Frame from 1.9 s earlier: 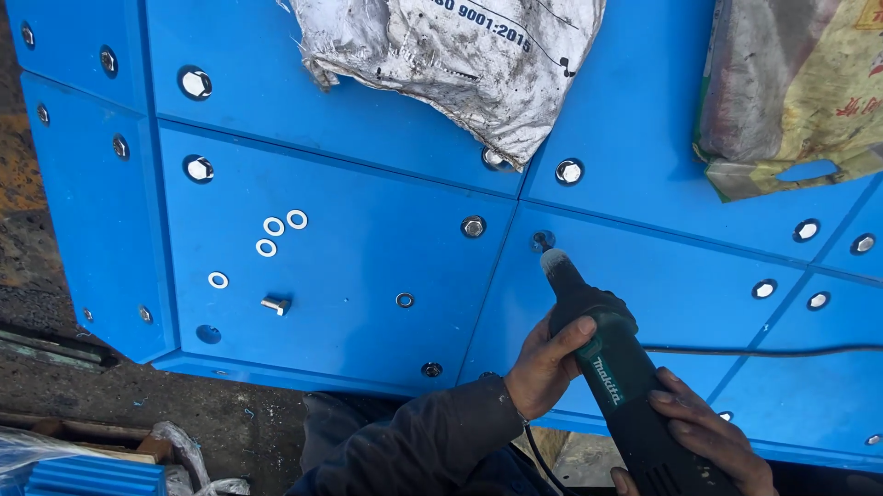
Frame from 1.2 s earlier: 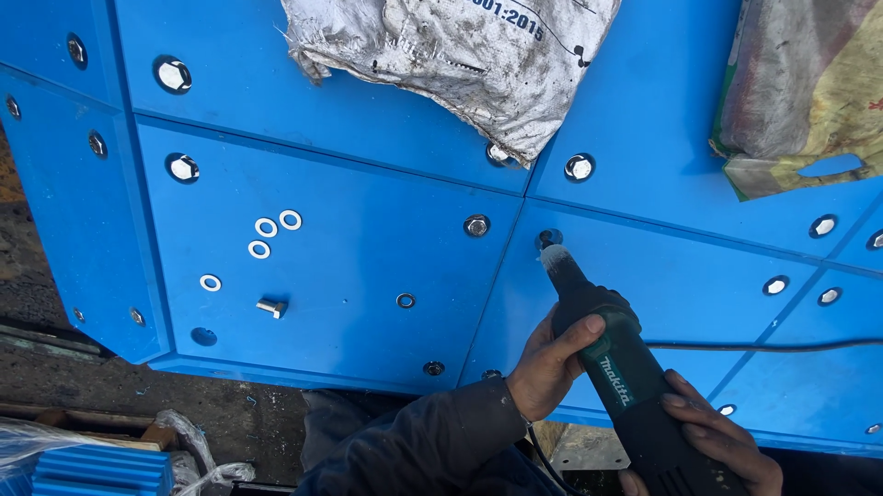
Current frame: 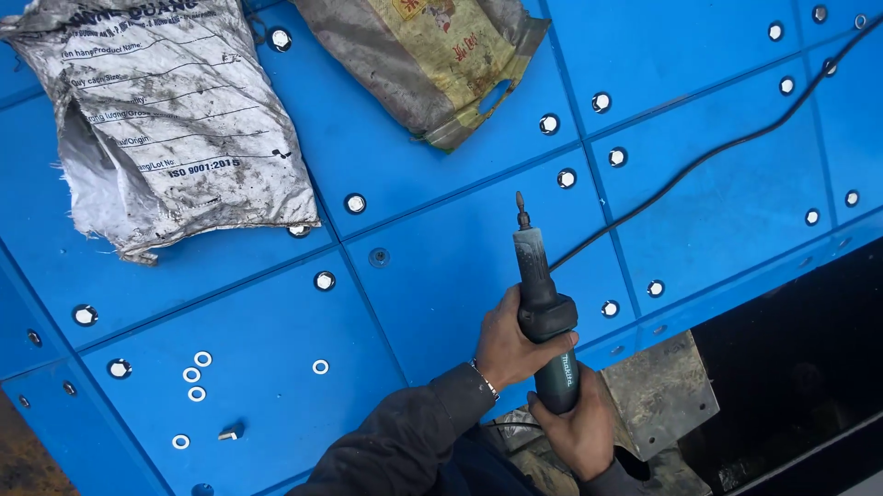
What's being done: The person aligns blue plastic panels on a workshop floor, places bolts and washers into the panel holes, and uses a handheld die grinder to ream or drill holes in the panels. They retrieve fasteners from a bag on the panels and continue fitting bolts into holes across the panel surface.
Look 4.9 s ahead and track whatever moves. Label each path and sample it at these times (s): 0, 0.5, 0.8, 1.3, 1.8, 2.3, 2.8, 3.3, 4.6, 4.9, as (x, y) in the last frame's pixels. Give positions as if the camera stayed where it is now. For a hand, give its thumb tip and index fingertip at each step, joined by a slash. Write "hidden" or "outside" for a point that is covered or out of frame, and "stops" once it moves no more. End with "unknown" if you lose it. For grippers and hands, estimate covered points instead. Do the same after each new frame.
green Makita die grinder: (545, 314) (552, 303) (558, 291) (718, 168) hidden hidden hidden (590, 212) stops
steel hex bolt: (230, 433) (230, 433) (230, 433) (230, 433) (230, 433) (230, 433) (226, 434) (194, 463) hidden hidden
left hand: (572, 343)/(543, 290) (580, 337)/(548, 274) (571, 328)/(535, 271) (370, 411)/(363, 407) (336, 398)/(331, 394) (222, 429)/(208, 430) (255, 429)/(245, 420) (226, 447)/(221, 439) (358, 287)/(348, 243) (353, 287)/(337, 246)
right hand: (533, 398)/(570, 367) (541, 382)/(576, 343) (546, 366)/(575, 334) (666, 204)/(694, 212) (677, 154)/(676, 154) (325, 375)/(323, 361) (298, 370)/(299, 355) (313, 387)/(315, 372) (376, 282)/(373, 283) (378, 284)/(375, 284)

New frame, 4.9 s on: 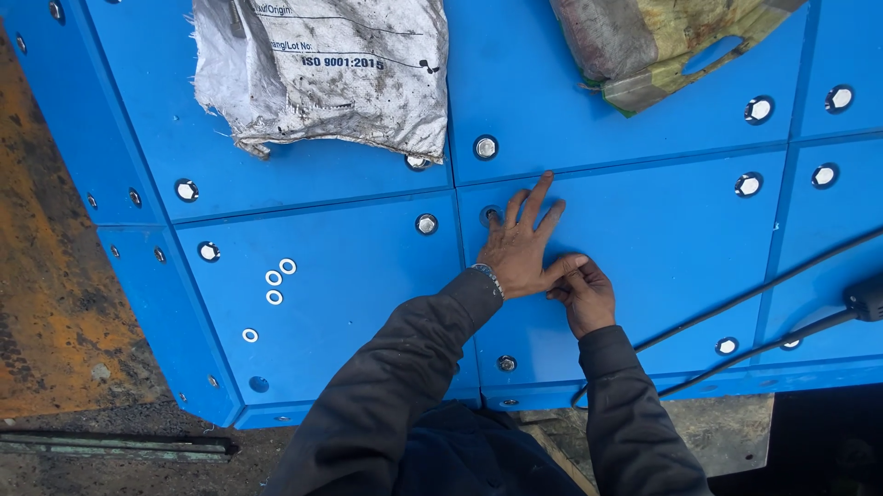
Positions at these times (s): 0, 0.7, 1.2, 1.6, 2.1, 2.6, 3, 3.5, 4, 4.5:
steel hex bolt: hidden (485, 281) (484, 273) (483, 266) (490, 211) (517, 199) (522, 195) (520, 195) (518, 188) (523, 187)
steel flat washer: hidden (495, 208) (536, 208) (526, 207) (510, 198) hidden hidden hidden hidden hidden
left hand: (578, 265)/(571, 210) (497, 288)/(493, 271) (509, 235)/(499, 202) (492, 261)/(494, 253) (500, 220)/(501, 203) (512, 211)/(513, 196) (516, 208)/(505, 196) (512, 206)/(515, 194) stops
right hand: (571, 262)/(561, 260) (503, 212)/(511, 209) (546, 211)/(544, 212) (531, 209)/(533, 210) (556, 227)/(567, 238) (558, 261)/(571, 264) stops

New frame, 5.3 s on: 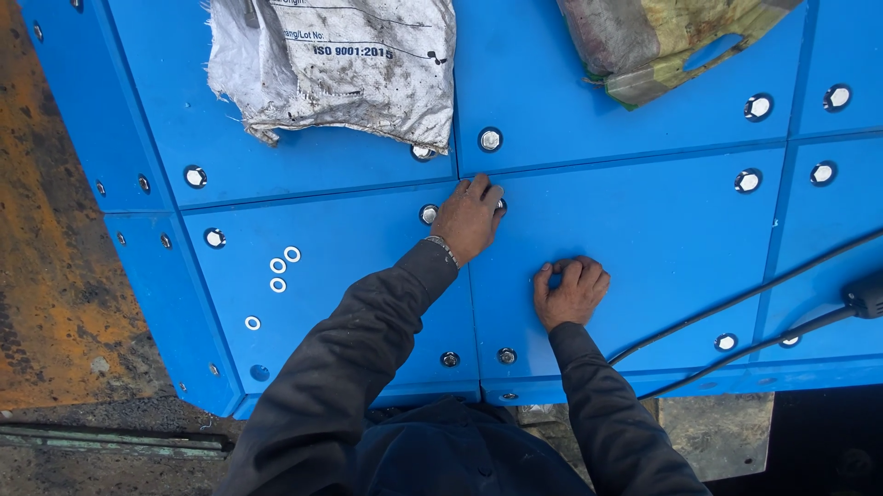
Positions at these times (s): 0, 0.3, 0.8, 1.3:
steel hex bolt: (499, 204) (498, 207) (497, 211) (472, 205)
left hand: (498, 215)/(497, 200) (500, 216)/(498, 203) (492, 219)/(498, 205) (406, 262)/(402, 250)
right hand: (548, 265)/(560, 270) (547, 266)/(560, 271) (550, 263)/(561, 269) (475, 216)/(476, 200)

